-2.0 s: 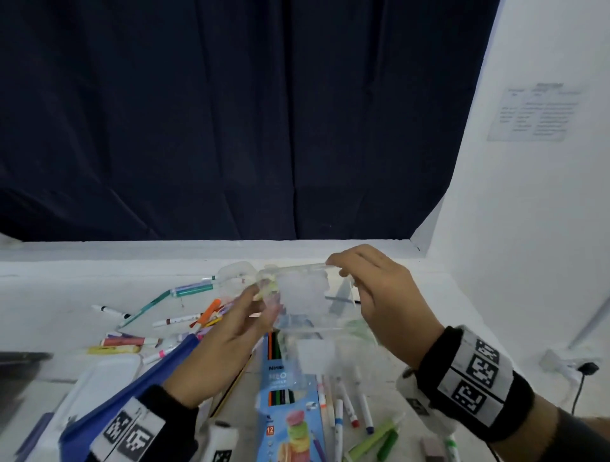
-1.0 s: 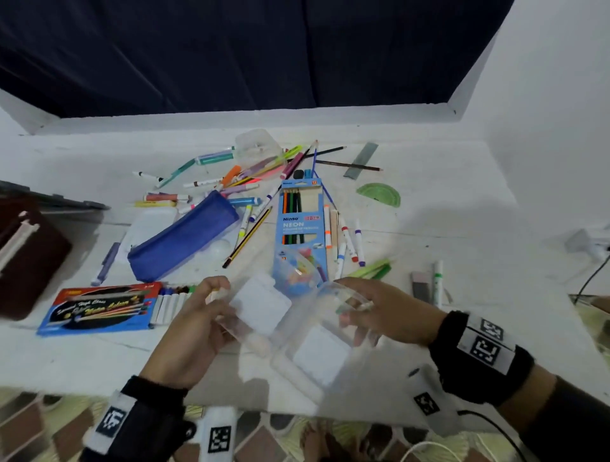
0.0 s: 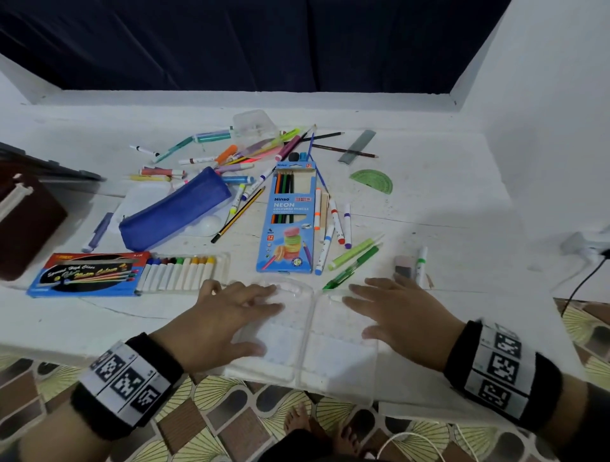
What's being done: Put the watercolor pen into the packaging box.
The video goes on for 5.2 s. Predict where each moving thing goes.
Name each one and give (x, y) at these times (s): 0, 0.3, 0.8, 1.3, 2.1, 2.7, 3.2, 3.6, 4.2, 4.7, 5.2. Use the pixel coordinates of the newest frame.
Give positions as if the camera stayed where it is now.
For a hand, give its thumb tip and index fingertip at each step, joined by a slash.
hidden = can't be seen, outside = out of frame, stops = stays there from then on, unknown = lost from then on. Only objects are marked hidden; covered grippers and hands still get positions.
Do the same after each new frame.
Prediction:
clear plastic marker box: (307, 333) (322, 317) (329, 301) (351, 284) stops
white marker with purple band: (347, 226) (347, 226) (347, 226) (347, 226) (347, 226) (370, 199) (365, 190) (359, 279) (380, 288) (379, 290) (379, 294)
white marker with green band: (420, 267) (420, 267) (420, 267) (420, 267) (420, 267) (417, 229) (417, 215) (400, 277) (391, 287) (390, 290) (389, 295)
left hand: (266, 351)/(284, 306) (264, 328)/(284, 287) (300, 308)/(303, 274) (335, 320)/(343, 268) (362, 263)/(356, 247) (370, 213)/(358, 205) (372, 194)/(369, 182) (372, 288)/(368, 246) (392, 296)/(382, 247) (391, 301)/(376, 256) (383, 264)/(366, 240)
right hand: (360, 329)/(342, 291) (370, 296)/(357, 273) (385, 271)/(382, 252) (410, 306)/(405, 256) (413, 236)/(405, 229) (418, 235)/(412, 218) (414, 216)/(418, 178) (399, 276)/(388, 240) (392, 294)/(385, 245) (391, 300)/(382, 251) (386, 272)/(381, 247)

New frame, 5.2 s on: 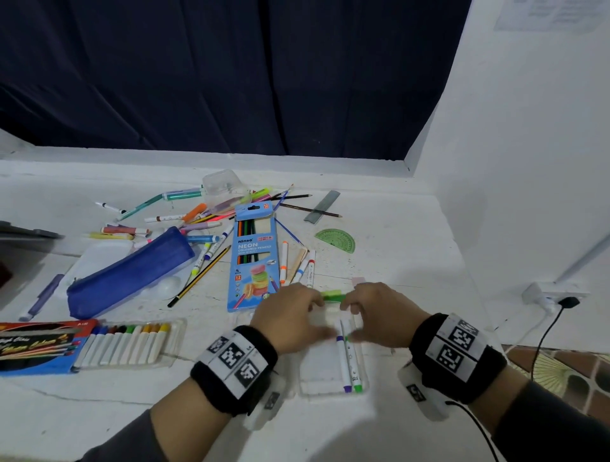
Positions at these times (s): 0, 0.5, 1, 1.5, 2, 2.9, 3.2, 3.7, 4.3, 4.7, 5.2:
white marker with blue band: (301, 270) (300, 256) (303, 251) (287, 207) (311, 345) (325, 361) (323, 360) (324, 361) (325, 356) stops
white marker with red band: (311, 269) (310, 275) (321, 271) (341, 227) (338, 341) (334, 359) stops
white marker with orange band: (283, 263) (283, 263) (283, 263) (283, 263) (283, 263) (283, 263) (283, 263) (283, 263) (283, 256) (295, 250) (282, 310)
left hand: (340, 330)/(325, 303) (302, 275)/(290, 271) (312, 270)/(291, 267) (289, 210)/(285, 191) (320, 345)/(322, 308) (333, 377)/(326, 328) (331, 378)/(324, 324) (327, 374)/(322, 327) (283, 269)/(273, 264) (291, 257)/(277, 253) (278, 290)/(275, 295)
right hand: (346, 337)/(341, 310) (307, 269)/(318, 256) (315, 276)/(316, 259) (337, 223)/(340, 196) (332, 338)/(337, 307) (326, 380)/(333, 337) (326, 378)/(330, 330) (323, 379)/(328, 327) (329, 381)/(326, 322) stops

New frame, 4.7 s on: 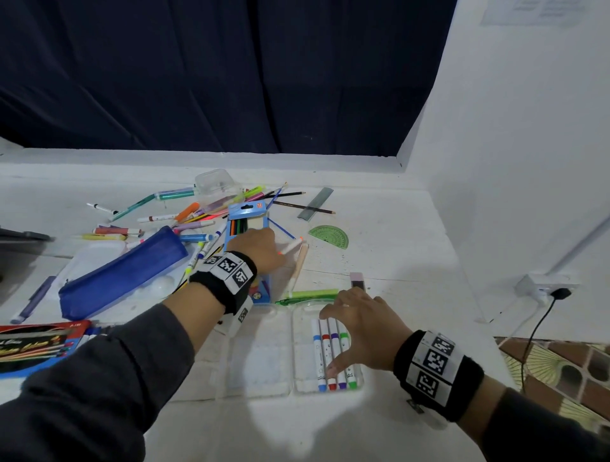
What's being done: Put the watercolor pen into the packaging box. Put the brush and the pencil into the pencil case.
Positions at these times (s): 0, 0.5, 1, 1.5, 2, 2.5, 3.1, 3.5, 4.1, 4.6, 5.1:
white marker with orange band: (289, 248) (275, 307) (307, 358) (310, 356) (309, 355) (310, 356) stops
blue mesh pencil case: (123, 273) (123, 273) (123, 273) (123, 273) (123, 273) (123, 273) (123, 273) (123, 273) (128, 269) (96, 281) (77, 292)
left hand: (284, 255)/(270, 251) (270, 286)/(267, 292) (312, 334)/(302, 325) (313, 377)/(308, 330) (318, 376)/(306, 334) (315, 376)/(303, 326) (253, 337)/(228, 334) (90, 291)/(92, 304) (105, 306)/(124, 261) (72, 293)/(64, 273) (49, 299)/(64, 284)
right hand: (324, 374)/(322, 317) (324, 374)/(321, 317) (322, 374)/(322, 319) (323, 373)/(322, 319) (323, 374)/(322, 318) (323, 371)/(319, 318) (271, 305)/(277, 283) (179, 280)/(191, 275) (151, 261)/(170, 229) (145, 276)/(127, 263) (112, 299)/(122, 301)

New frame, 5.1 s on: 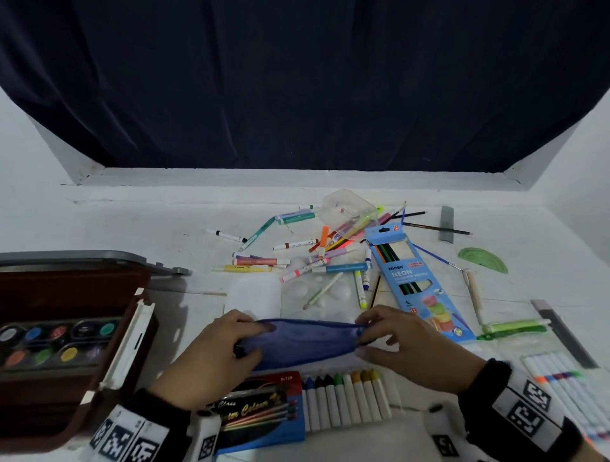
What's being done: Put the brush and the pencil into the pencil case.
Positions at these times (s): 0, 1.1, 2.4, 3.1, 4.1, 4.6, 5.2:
blue mesh pencil case: (300, 343) (295, 344) (354, 308) (412, 302) (450, 268) (440, 260) (439, 256)
yellow and black striped pencil: (375, 291) hidden (349, 312) (407, 308) (455, 271) (447, 264) (445, 260)
green plastic protractor: (483, 258) (483, 258) (483, 258) (483, 258) (475, 256) (462, 258) (460, 260)
left hand: (259, 351)/(280, 334) (257, 348)/(265, 319) (317, 322)/(330, 293) (369, 318)/(380, 291) (417, 271)/(430, 254) (408, 266)/(423, 249) (406, 262)/(422, 245)
right hand: (355, 351)/(353, 351) (366, 318)/(350, 310) (374, 292)/(374, 301) (449, 293)/(443, 287) (483, 269)/(477, 256) (486, 262)/(475, 257) (474, 266)/(470, 260)

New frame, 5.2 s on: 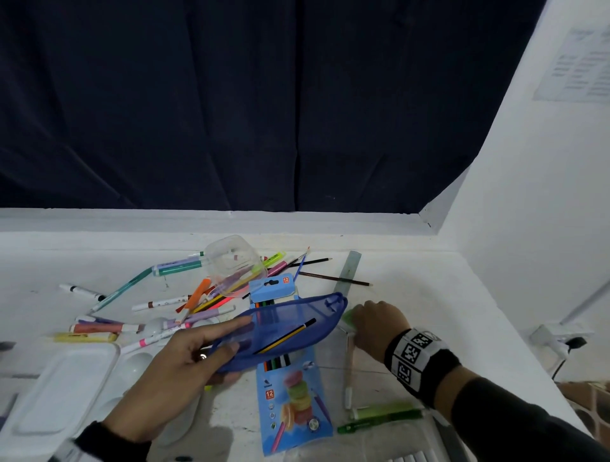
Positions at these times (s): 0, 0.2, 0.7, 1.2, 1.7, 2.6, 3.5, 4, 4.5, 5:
blue mesh pencil case: (278, 331) (275, 327) (283, 326) (283, 319) (268, 323) (246, 324) (172, 404) (66, 444) (29, 398) (51, 358)
yellow and black striped pencil: (286, 336) (283, 331) (289, 331) (276, 342) (266, 323) (245, 330) (152, 396) (66, 457) (23, 405) (44, 363)
green plastic protractor: (350, 317) (356, 311) (373, 295) (282, 320) (276, 332) (253, 334) (179, 432) outside (39, 416) (55, 372)
gray-green short ruler: (348, 272) (348, 272) (348, 272) (348, 272) hidden hidden (204, 397) outside (44, 422) (64, 381)
teal pen: (122, 289) (122, 289) (122, 289) (122, 289) (122, 289) (122, 289) (122, 289) (122, 289) (122, 289) (108, 301)
left hand: (236, 341)/(255, 320) (234, 336)/(252, 316) (241, 334)/(258, 311) (250, 342)/(264, 309) (232, 351)/(243, 309) (209, 348)/(220, 316) (126, 456)/(146, 397) outside/(21, 438) outside outside/(2, 363)
right hand: (359, 328)/(360, 318) (357, 329)/(357, 321) (385, 303)/(374, 284) (300, 316)/(281, 309) (327, 275)/(316, 277) (338, 283)/(309, 268) (228, 379)/(229, 383) (149, 425)/(140, 431) (108, 296)/(95, 296) (128, 294)/(120, 286)

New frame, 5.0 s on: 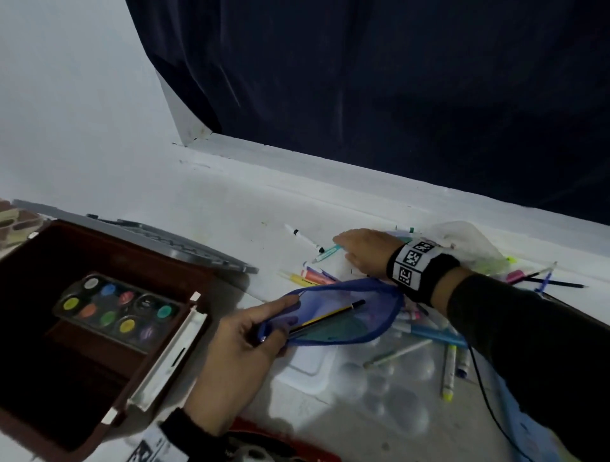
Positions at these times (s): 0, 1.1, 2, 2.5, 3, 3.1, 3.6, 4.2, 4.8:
blue mesh pencil case: (332, 313) (387, 378) (431, 380) (418, 363) (454, 352) (461, 354) (467, 356) (445, 345) (466, 344)
yellow and black striped pencil: (326, 316) (393, 379) (448, 381) hidden hidden hidden hidden hidden hidden
green plastic protractor: (335, 330) (403, 400) (448, 406) (433, 385) (468, 372) (475, 374) (481, 376) (458, 364) (477, 360)
gray-green short ruler: (329, 334) (410, 406) (458, 409) (441, 382) (484, 371) (492, 372) (498, 375) (472, 362) (490, 358)
teal pen: (326, 253) (398, 350) (427, 388) (410, 369) (450, 359) (457, 360) (463, 363) (441, 349) (461, 348)
small clear plastic tub: (467, 245) (467, 245) (467, 245) (455, 247) (533, 257) (553, 265) outside stops
left hand: (282, 328)/(298, 304) (351, 396)/(371, 359) (382, 399)/(404, 355) (361, 363)/(383, 338) (398, 348)/(426, 327) (406, 350)/(433, 329) (411, 350)/(437, 330) (391, 341)/(415, 322) (413, 337)/(434, 317)
right hand: (348, 254)/(336, 242) (420, 355)/(394, 338) (481, 340)/(468, 339) (457, 267)/(476, 242) (530, 282)/(553, 263) (554, 298)/(568, 273) (559, 305)/(567, 286) (489, 320)/(492, 296) (528, 300)/(529, 292)

